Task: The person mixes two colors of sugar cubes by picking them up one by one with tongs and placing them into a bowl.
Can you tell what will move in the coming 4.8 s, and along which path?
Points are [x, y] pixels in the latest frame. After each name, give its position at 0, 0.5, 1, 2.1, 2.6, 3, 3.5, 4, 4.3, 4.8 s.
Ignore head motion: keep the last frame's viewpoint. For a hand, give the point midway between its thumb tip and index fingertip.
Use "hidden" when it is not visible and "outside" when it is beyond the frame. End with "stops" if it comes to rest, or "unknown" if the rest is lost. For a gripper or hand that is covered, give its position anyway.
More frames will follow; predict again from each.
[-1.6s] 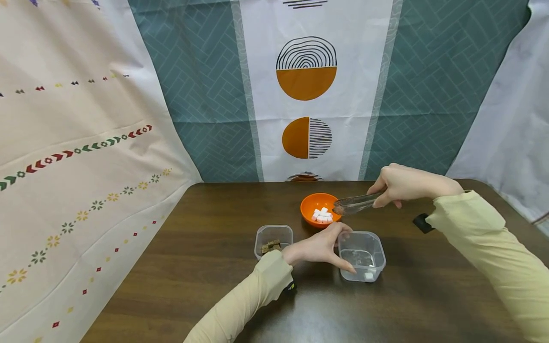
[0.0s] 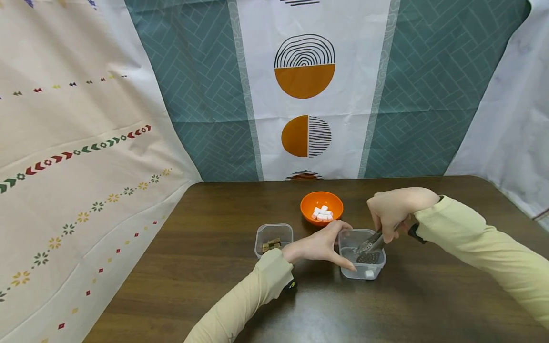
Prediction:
metal tongs: [376, 242] [372, 246] [371, 246] [373, 242] [377, 234] [380, 220] [354, 195] [341, 201] [340, 203] [347, 200]
white sugar cube: hidden hidden hidden [364, 262] [364, 253] [361, 238] [336, 210] [327, 212] [325, 213] hidden
right hand: [385, 239] [386, 239] [384, 242] [383, 239] [387, 232] [388, 219] [361, 195] [346, 200] [345, 201] [351, 200]

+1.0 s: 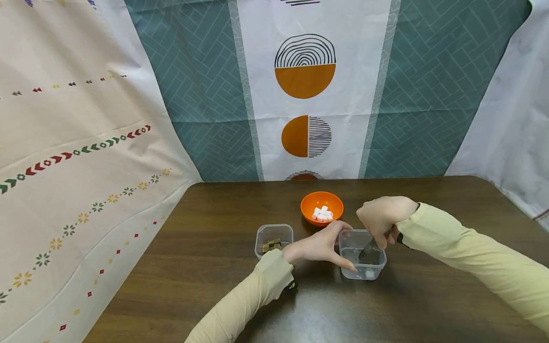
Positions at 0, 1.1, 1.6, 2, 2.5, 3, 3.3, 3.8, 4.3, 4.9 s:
metal tongs: [371, 247] [374, 242] [378, 234] [380, 221] [355, 196] [341, 201] [340, 203] [347, 200] [360, 201] [381, 217]
white sugar cube: hidden [364, 262] [364, 254] [362, 238] [337, 210] [327, 212] [325, 214] hidden hidden hidden
right hand: [385, 243] [383, 240] [387, 233] [389, 219] [362, 195] [346, 200] [345, 201] [351, 200] [368, 199] [389, 215]

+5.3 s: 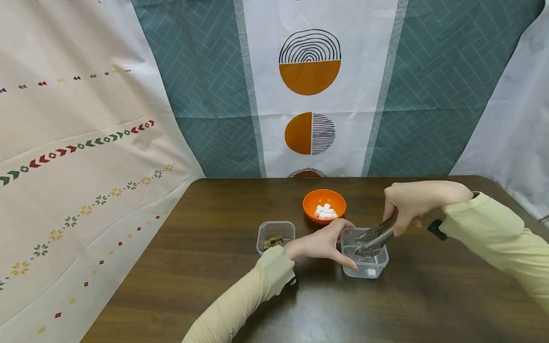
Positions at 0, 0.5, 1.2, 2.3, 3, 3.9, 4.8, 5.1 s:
metal tongs: [381, 234] [378, 245] [378, 248] [380, 243] [378, 210] [344, 199] [347, 201] [349, 201]
white sugar cube: [371, 272] [371, 272] hidden hidden [356, 224] [326, 209] hidden hidden
right hand: [391, 235] [386, 242] [387, 245] [391, 241] [385, 209] [350, 200] [353, 202] [356, 203]

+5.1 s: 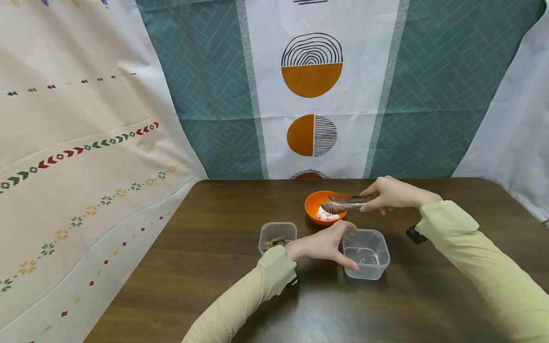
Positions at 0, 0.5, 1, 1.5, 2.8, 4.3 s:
metal tongs: [351, 202] [351, 200] [349, 198] [346, 200] [306, 222] [286, 235]
left hand: [354, 248] [353, 244] [341, 243] [297, 229] [270, 240] [269, 240]
right hand: [358, 204] [357, 203] [355, 202] [352, 204] [321, 230] [290, 229]

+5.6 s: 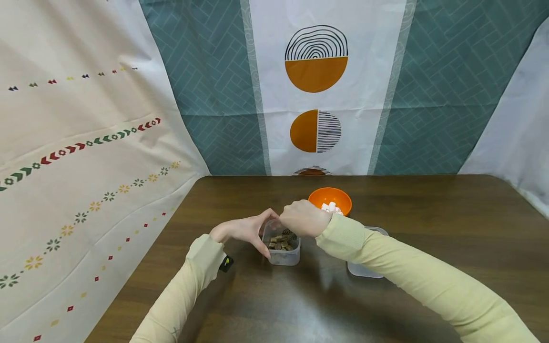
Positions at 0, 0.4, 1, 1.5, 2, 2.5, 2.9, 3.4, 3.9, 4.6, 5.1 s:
metal tongs: [288, 233] [290, 232] [296, 227] [302, 221] [331, 198] [338, 201] [337, 201] [329, 198] [308, 217] [298, 228] [291, 230]
brown sugar cube: hidden hidden [282, 237] [281, 229] [310, 203] [321, 207] [321, 214] [321, 214] hidden hidden hidden
right hand: [288, 227] [295, 228] [306, 232] [313, 228] [334, 200] [342, 206] [340, 207] [332, 201] [322, 226] [306, 234] [300, 233]

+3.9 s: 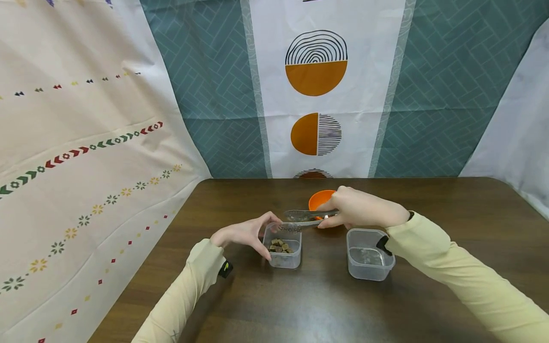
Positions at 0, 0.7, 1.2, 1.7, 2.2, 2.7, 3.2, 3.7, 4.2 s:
metal tongs: [309, 219] [299, 230] [292, 232] [289, 234] [289, 235] [290, 235] [291, 234] [295, 230] [299, 229]
right hand: [323, 228] [306, 236] [301, 235] [295, 236] [295, 237] [295, 237] [297, 238] [302, 235] [305, 238]

